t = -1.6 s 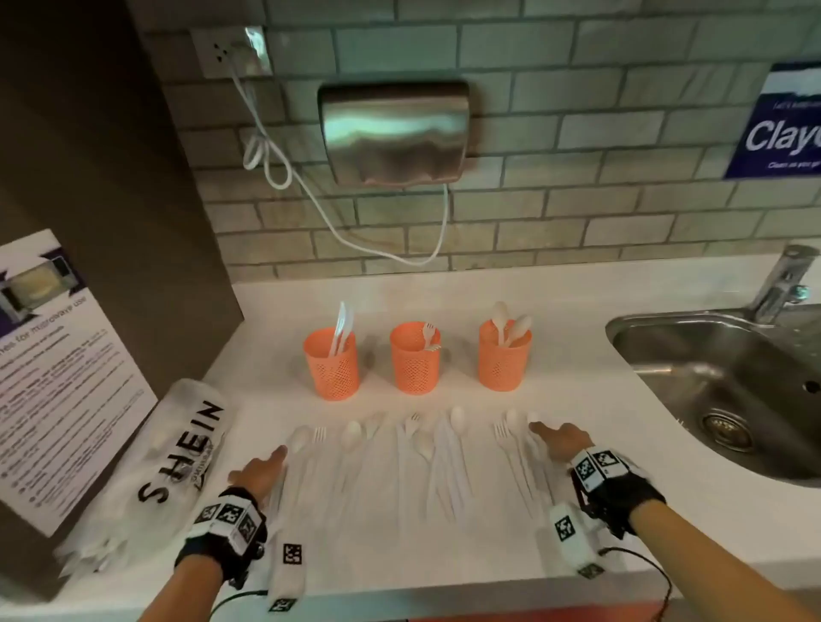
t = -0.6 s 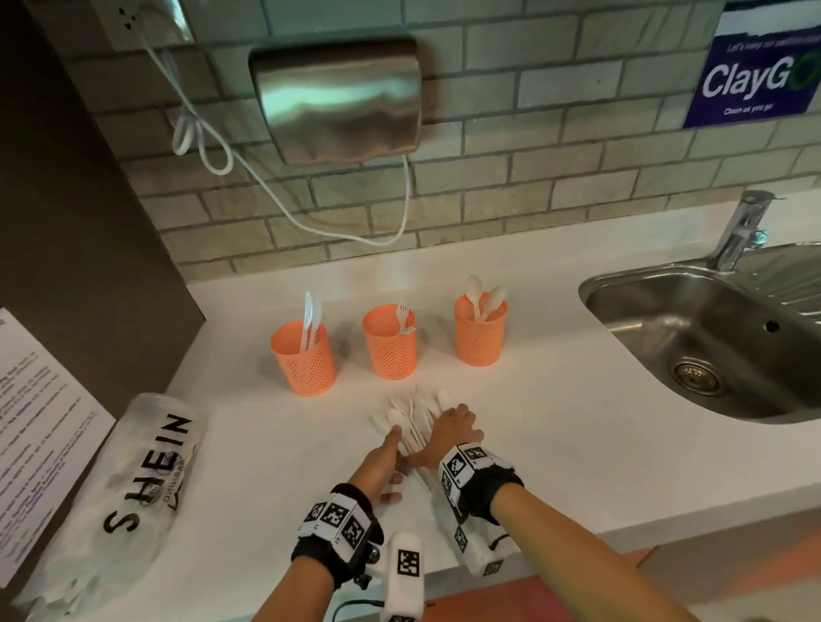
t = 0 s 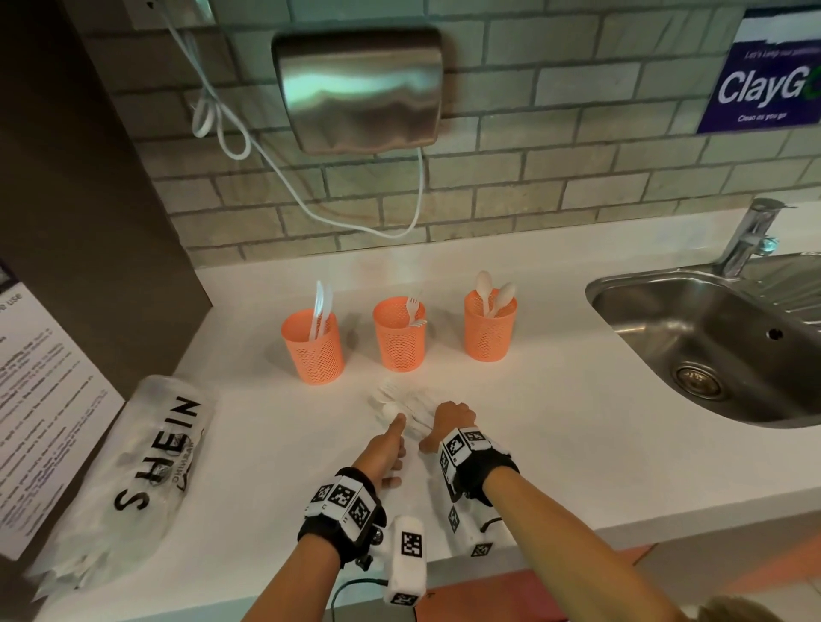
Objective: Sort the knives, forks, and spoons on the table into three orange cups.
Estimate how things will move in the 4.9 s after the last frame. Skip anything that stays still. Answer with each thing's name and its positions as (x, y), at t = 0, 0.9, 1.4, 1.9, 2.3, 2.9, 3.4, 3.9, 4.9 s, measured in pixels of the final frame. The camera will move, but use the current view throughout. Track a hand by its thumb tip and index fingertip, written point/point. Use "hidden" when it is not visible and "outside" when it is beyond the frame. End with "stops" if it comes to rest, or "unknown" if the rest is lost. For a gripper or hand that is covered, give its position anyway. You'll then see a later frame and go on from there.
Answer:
bunch of white plastic cutlery with spoons: (413, 417) (499, 373) (534, 396) (501, 389) (471, 390) (489, 372) (493, 388) (489, 385) (482, 387)
bunch of white plastic knives: hidden hidden hidden hidden hidden hidden hidden (425, 341) (360, 314)
left hand: (400, 412)/(411, 437) (434, 435)/(450, 456) (483, 437)/(503, 438) (473, 420)/(496, 411) (447, 413)/(469, 401) (437, 392)/(445, 383) (458, 350)/(459, 341) (403, 312)/(425, 319) (356, 296)/(366, 301)
right hand: (420, 445)/(444, 416) (462, 402)/(469, 392) (488, 411)/(500, 402) (455, 421)/(471, 409) (430, 422)/(452, 382) (460, 400)/(456, 374) (473, 410)/(455, 392) (472, 395)/(455, 384) (471, 412)/(452, 397)

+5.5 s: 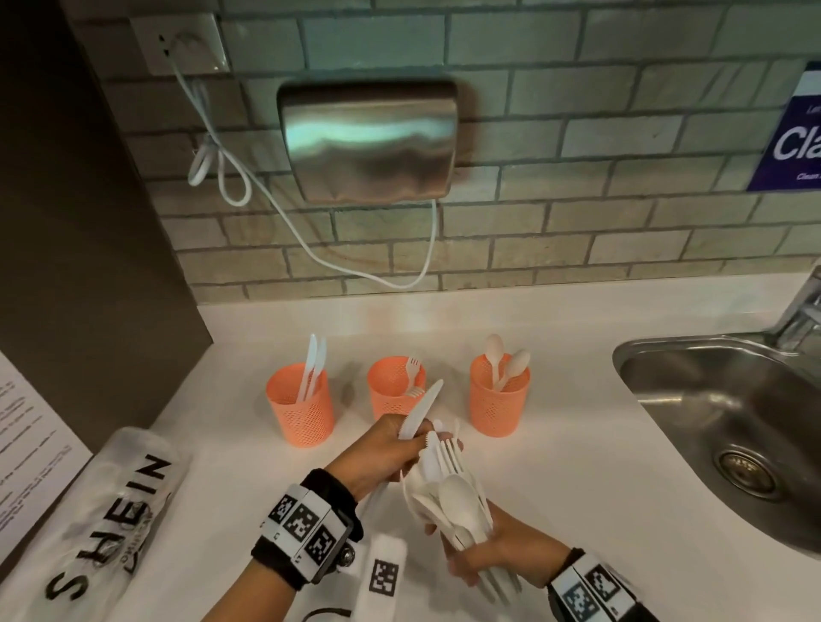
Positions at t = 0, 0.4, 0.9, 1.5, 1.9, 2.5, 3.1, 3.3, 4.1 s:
bunch of white plastic cutlery with spoons: (457, 510) (473, 504) (464, 505) (458, 513) (456, 517) (456, 519) (451, 530) (446, 532) (425, 497)
bunch of white plastic knives: (408, 430) (411, 427) (353, 398) (360, 412) (376, 418) (371, 439) (371, 447) (368, 449) (304, 443)
left hand: (454, 435)/(456, 449) (453, 411)/(451, 434) (363, 357)/(381, 367) (398, 391)/(390, 402) (402, 386)/(417, 408) (417, 444)/(413, 452) (417, 441)/(403, 451) (413, 439)/(394, 452) (309, 407)/(308, 406)
right hand: (444, 562)/(427, 525) (454, 543)/(421, 511) (450, 546)/(424, 517) (444, 552)/(418, 526) (444, 555)/(417, 528) (442, 555)/(415, 527) (435, 571)/(408, 544) (430, 571)/(402, 544) (411, 542)/(409, 518)

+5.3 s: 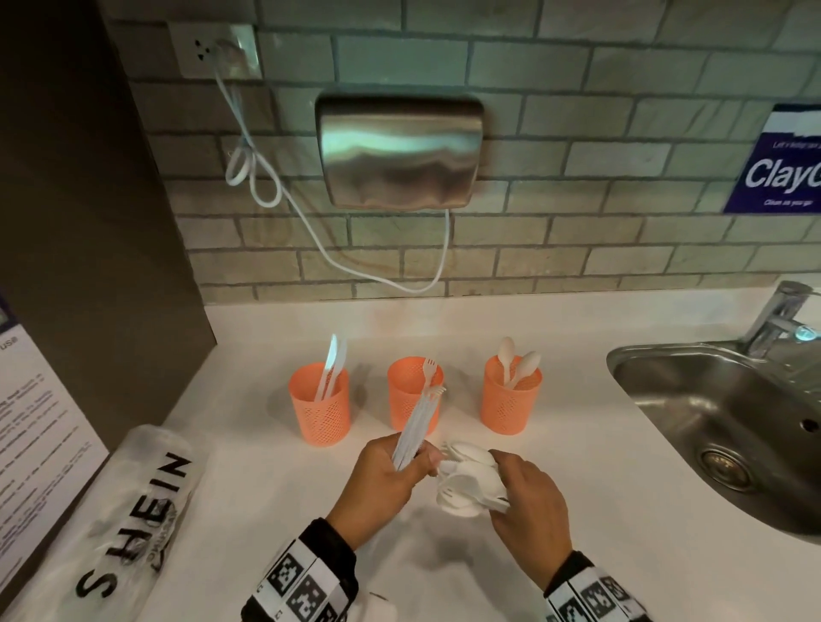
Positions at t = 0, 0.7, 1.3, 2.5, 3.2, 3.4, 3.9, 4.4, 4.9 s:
bunch of white plastic cutlery with spoons: (470, 482) (475, 464) (486, 482) (475, 482) (466, 496) (476, 481) (514, 472) (511, 466) (503, 471)
bunch of white plastic knives: (412, 439) (426, 426) (380, 411) (371, 406) (414, 405) (346, 366) (304, 323) (323, 370) (323, 370)
left hand: (436, 448)/(434, 468) (456, 423)/(446, 435) (365, 368)/(380, 374) (375, 372)/(387, 369) (443, 386)/(450, 417) (375, 348)/(377, 382) (324, 321)/(328, 335) (341, 340)/(312, 322) (326, 318)/(322, 299)
right hand: (492, 522)/(488, 460) (478, 490)/(469, 456) (462, 508)/(458, 494) (442, 472)/(452, 476) (437, 472)/(445, 484) (447, 481)/(458, 485) (483, 472)/(487, 471) (483, 467)/(476, 457) (476, 473)/(459, 449)

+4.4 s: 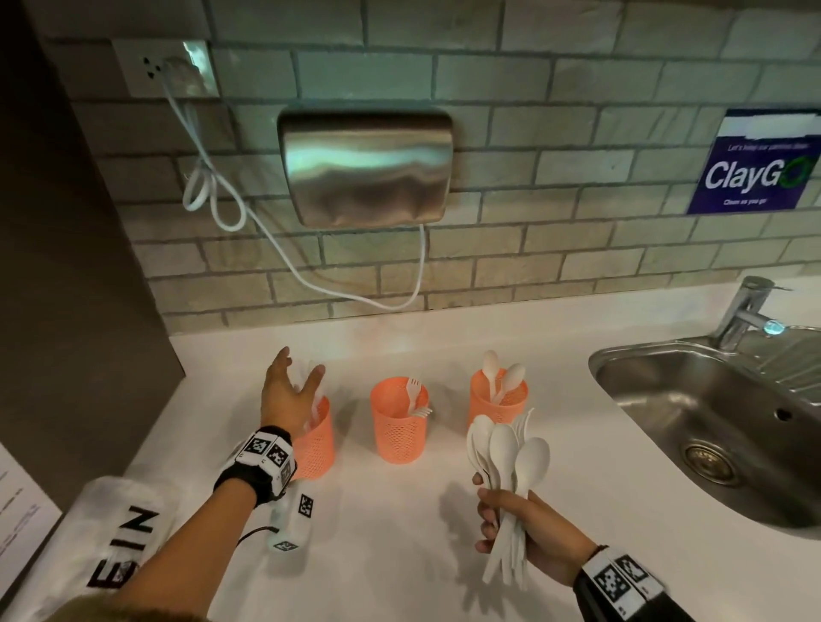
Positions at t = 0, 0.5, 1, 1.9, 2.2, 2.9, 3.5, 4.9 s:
bunch of white plastic cutlery with spoons: (505, 491) (498, 498) (477, 508) (457, 505) (454, 506) (452, 508) (466, 508) (484, 508)
bunch of white plastic forks: hidden hidden hidden (372, 470) (393, 484) (395, 474) (287, 461) (390, 455)
left hand: (319, 367)/(287, 349) (300, 350)/(295, 327) (448, 463)/(449, 474) (409, 474)/(413, 492) (436, 483)/(431, 481) (440, 474)/(437, 466) (304, 422)/(312, 422) (405, 429)/(408, 429)
right hand: (477, 496)/(469, 484) (469, 503)/(450, 477) (450, 516)/(431, 500) (449, 542)/(435, 527) (450, 533)/(458, 510) (462, 531)/(464, 507) (475, 553)/(460, 531) (473, 516)/(436, 511)

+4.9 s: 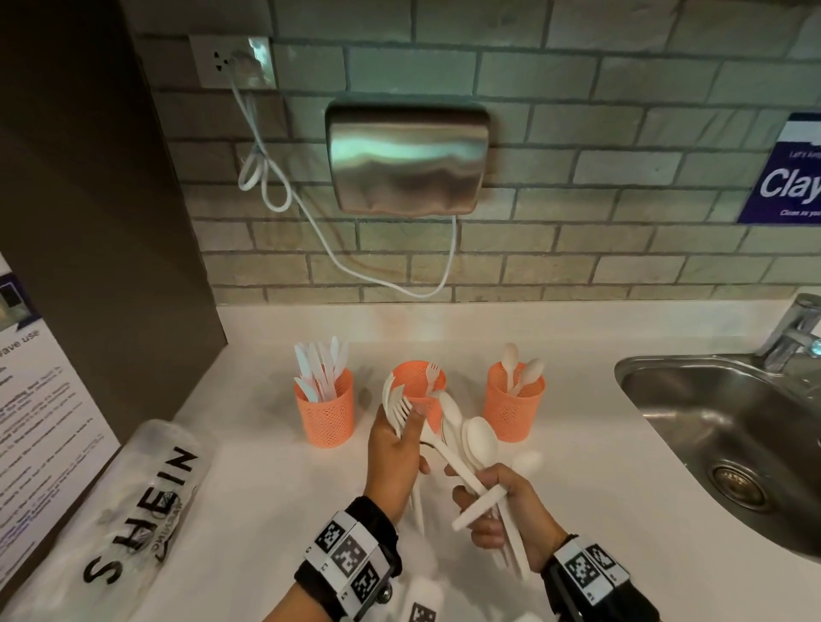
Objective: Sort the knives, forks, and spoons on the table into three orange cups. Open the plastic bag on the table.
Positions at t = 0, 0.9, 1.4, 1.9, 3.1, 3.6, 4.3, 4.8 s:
bunch of white plastic cutlery with spoons: (485, 481) (492, 487) (510, 477) (541, 447) hidden hidden (509, 374) (509, 374)
bunch of white plastic forks: (404, 430) (384, 438) (368, 366) (395, 327) (427, 376) stops
left hand: (418, 403)/(422, 404) (409, 418)/(416, 439) (384, 343)/(393, 356) (403, 310)/(410, 312) unknown
right hand: (473, 485)/(441, 480) (477, 489)/(455, 468) (488, 458)/(471, 473) (528, 429)/(512, 450) unknown

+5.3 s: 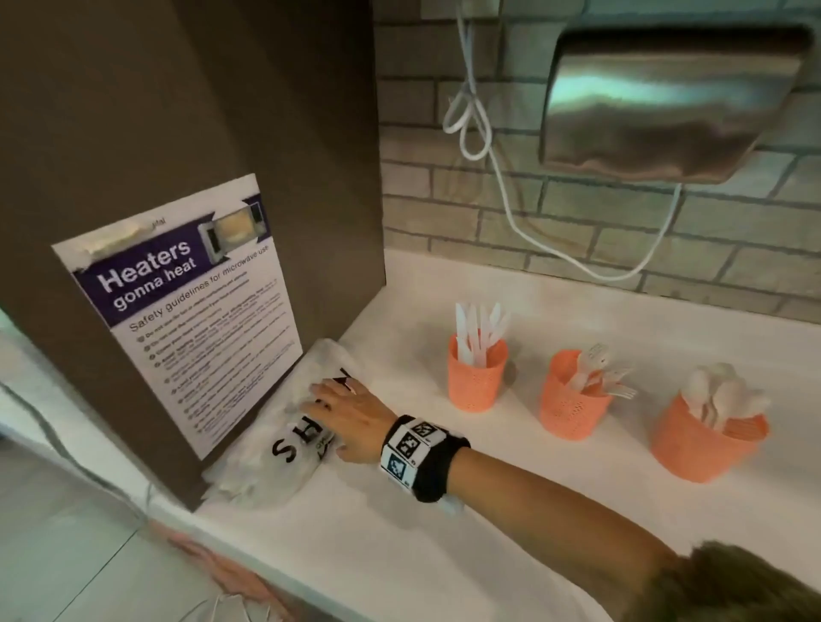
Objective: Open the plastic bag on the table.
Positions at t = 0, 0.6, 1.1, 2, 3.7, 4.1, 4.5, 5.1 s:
translucent SHEIN plastic zip bag: (289, 430) hidden hidden hidden hidden (659, 517) (651, 505) (623, 502)

